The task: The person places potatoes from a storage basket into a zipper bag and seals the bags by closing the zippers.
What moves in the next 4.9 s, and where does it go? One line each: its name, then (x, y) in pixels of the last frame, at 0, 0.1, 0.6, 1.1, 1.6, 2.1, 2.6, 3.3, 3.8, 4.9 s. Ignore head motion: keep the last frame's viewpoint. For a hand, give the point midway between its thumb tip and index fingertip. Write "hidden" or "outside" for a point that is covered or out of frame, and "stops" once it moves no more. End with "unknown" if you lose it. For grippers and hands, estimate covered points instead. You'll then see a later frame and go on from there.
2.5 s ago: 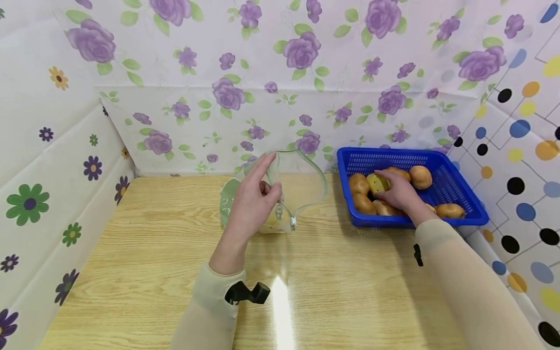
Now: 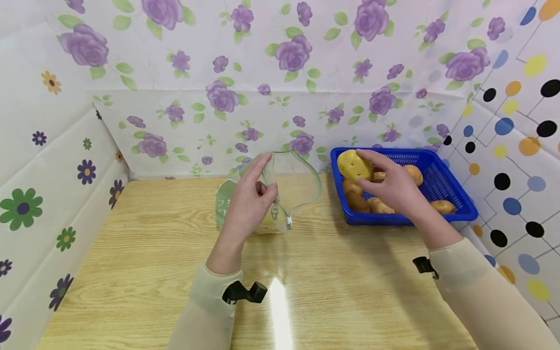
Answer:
yellow potato: (354, 166) (352, 166) (336, 172) (316, 178) (306, 180) (278, 216) stops
right hand: (352, 166) (349, 167) (334, 171) (314, 177) (303, 178) (304, 184) (321, 171) (351, 168) (355, 183) (349, 197)

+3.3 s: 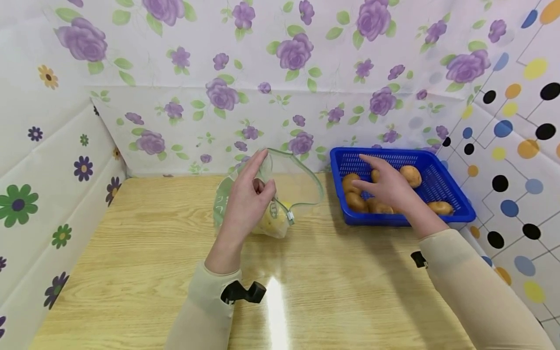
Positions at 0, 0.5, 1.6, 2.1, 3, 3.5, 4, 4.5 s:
oval brown potato: (356, 202) (356, 202) (356, 202) (355, 201) (358, 197) (360, 182) (357, 170) (350, 165)
right hand: (351, 168) (355, 183) (349, 197) (348, 197) (351, 190) (355, 174) (355, 163) (349, 159)

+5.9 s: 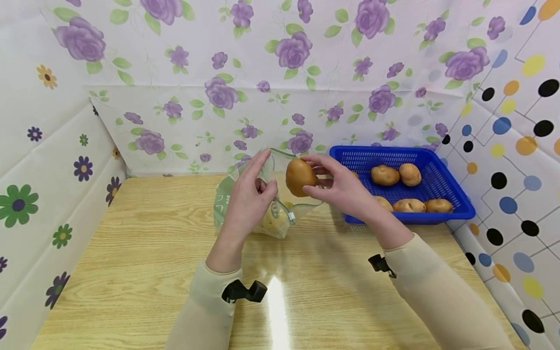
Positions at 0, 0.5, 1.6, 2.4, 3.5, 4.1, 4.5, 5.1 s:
oval brown potato: (301, 178) (291, 183) (291, 194) stops
right hand: (298, 174) (287, 179) (324, 166) (347, 166) (345, 175) (344, 180) stops

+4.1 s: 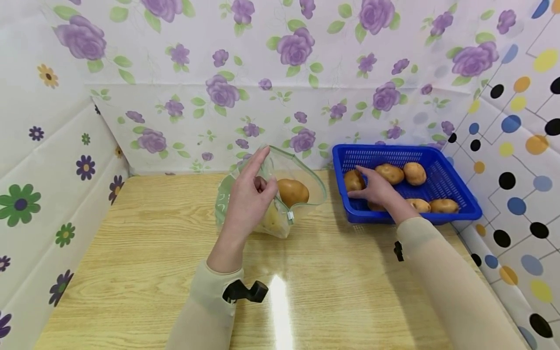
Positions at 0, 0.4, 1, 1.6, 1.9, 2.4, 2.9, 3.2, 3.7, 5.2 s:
round brown potato: (354, 182) (354, 181) (355, 183) (359, 180) (362, 175) (356, 166) (351, 163) (347, 165) (325, 173) (290, 194)
right hand: (347, 179) (346, 180) (347, 179) (352, 176) (355, 171) (352, 163) (349, 161) (345, 162) (326, 171) (283, 186)

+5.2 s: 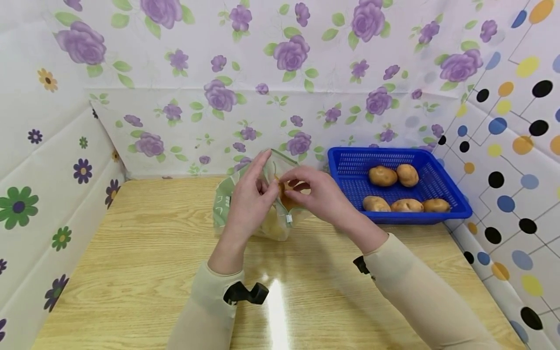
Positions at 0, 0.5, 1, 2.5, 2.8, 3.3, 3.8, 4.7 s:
clear zipper bag with green trim: (267, 195) (269, 194) (268, 176) (286, 181) stops
round brown potato: (288, 193) (280, 205) (269, 188) (285, 193) stops
left hand: (271, 167) (264, 163) (244, 143) (270, 156) stops
right hand: (280, 187) (302, 185) (299, 153) (342, 161) (355, 169) (365, 182) (368, 187) (367, 198)

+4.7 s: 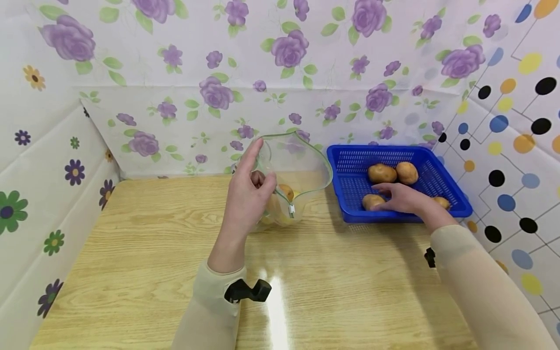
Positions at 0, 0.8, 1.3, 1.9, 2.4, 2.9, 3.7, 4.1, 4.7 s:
oblong tan potato: (375, 203) (375, 202) (366, 190) (360, 173) (354, 163) (350, 155) (320, 158) (306, 163) (296, 167)
right hand: (366, 197) (367, 198) (359, 186) (355, 169) (350, 161) (347, 152) (318, 156) (304, 165) (292, 166)

